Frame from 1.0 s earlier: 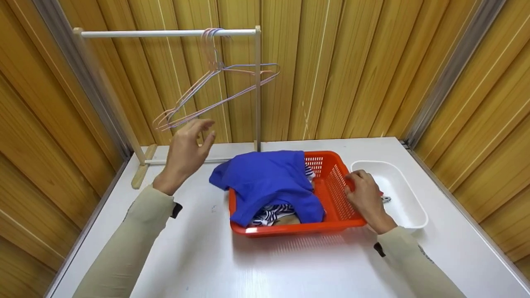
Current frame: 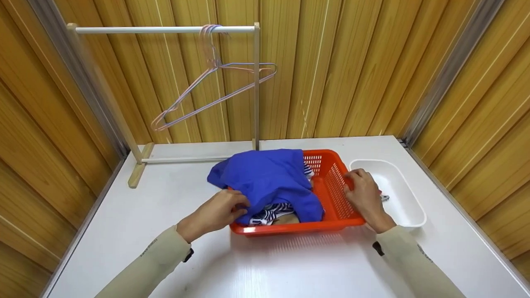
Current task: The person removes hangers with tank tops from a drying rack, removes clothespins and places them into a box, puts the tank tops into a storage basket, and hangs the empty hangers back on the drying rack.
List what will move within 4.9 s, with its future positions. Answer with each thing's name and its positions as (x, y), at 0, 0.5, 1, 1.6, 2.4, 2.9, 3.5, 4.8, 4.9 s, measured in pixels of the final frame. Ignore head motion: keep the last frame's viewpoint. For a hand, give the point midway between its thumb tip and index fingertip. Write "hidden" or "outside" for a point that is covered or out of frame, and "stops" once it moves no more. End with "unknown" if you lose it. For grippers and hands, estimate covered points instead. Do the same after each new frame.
blue tank top: (267, 180) (268, 180) (268, 180) (269, 180) (272, 181) (272, 179) (272, 182) (275, 184) (278, 184)
left hand: (252, 214) (259, 210) (234, 180) (228, 171) (255, 148) (276, 206) (249, 172) (261, 154) (272, 160)

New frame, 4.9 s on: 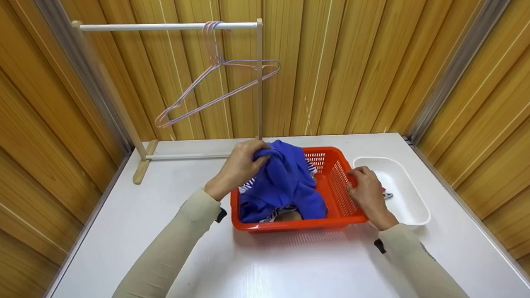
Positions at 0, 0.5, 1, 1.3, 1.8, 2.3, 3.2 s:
blue tank top: (280, 181) (283, 179) (282, 183) (281, 182) (282, 183) (285, 192) (284, 191)
left hand: (274, 157) (287, 205) (275, 159) (274, 154) (279, 161) (293, 184) (283, 185)

